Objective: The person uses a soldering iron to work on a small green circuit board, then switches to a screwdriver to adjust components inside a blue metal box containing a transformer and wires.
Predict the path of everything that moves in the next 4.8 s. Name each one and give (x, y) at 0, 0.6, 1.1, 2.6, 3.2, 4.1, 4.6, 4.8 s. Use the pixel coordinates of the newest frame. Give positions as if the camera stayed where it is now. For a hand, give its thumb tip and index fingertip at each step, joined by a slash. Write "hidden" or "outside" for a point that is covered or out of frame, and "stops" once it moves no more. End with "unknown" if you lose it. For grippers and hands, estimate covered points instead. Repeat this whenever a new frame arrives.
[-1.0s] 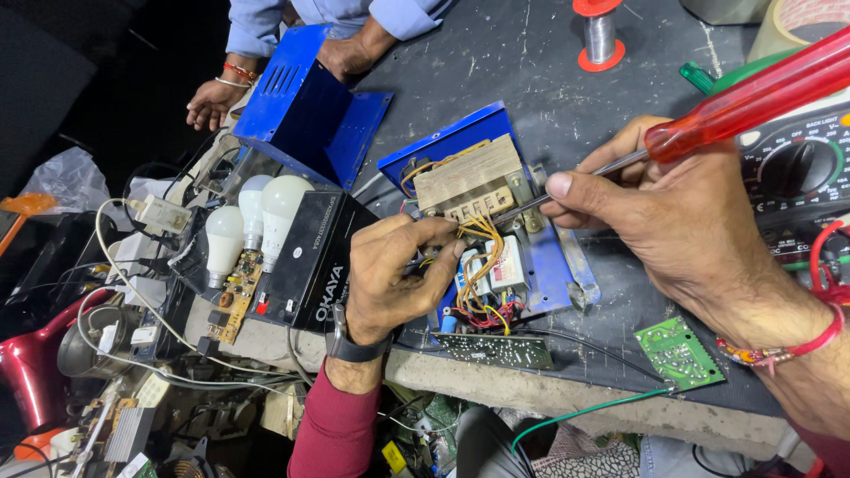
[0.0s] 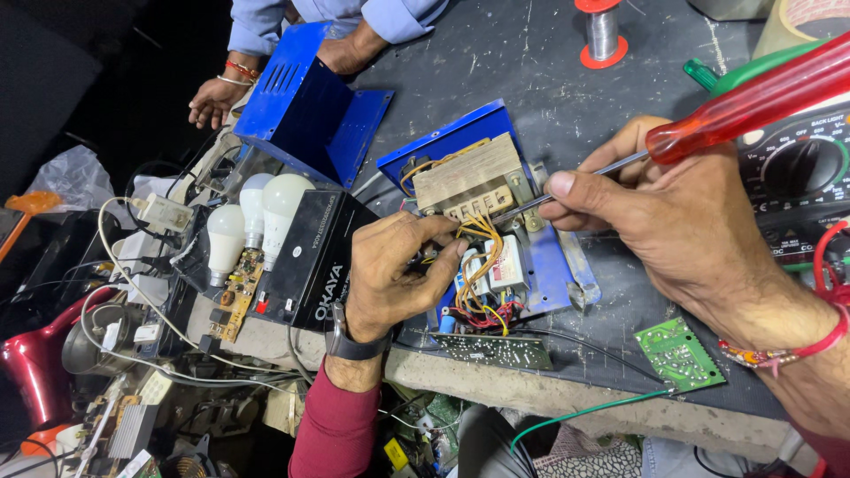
red-handled screwdriver: (677, 138) (679, 163) (710, 134) (580, 162) stops
left hand: (459, 242)/(448, 227) (463, 235)/(447, 211) (456, 240)/(449, 221) (514, 278)/(505, 275) (450, 272)/(436, 285) (430, 281)/(426, 251) (428, 275)/(434, 242) (441, 264)/(445, 236)
right hand: (564, 180)/(578, 176) (565, 200)/(580, 190) (593, 171)/(611, 167) (547, 226)/(565, 216) (524, 250)/(519, 244) (524, 230)/(533, 237) (524, 228)/(535, 236) (514, 233)/(519, 222)

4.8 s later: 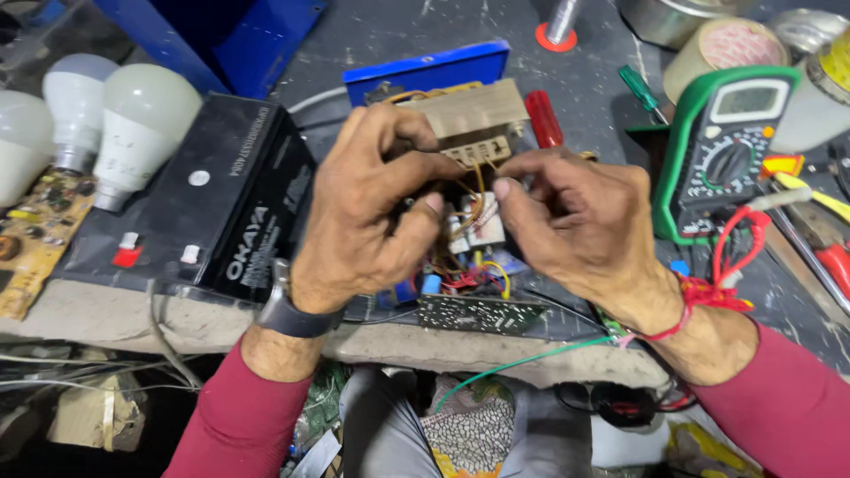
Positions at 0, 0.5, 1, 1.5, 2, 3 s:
bunch of yellow transformer wires: (475, 202) (476, 200) (454, 208) (455, 202) (465, 206) (462, 205)
left hand: (430, 202)/(445, 169) (446, 197)/(449, 165) (432, 202)/(400, 122) (421, 203)/(396, 132) (428, 194)/(410, 138) (415, 178)/(417, 145)
right hand: (504, 184)/(509, 173) (492, 209)/(491, 196) (477, 202)/(492, 189) (496, 184)/(500, 193) (504, 168)/(510, 180) (490, 190)/(490, 170)

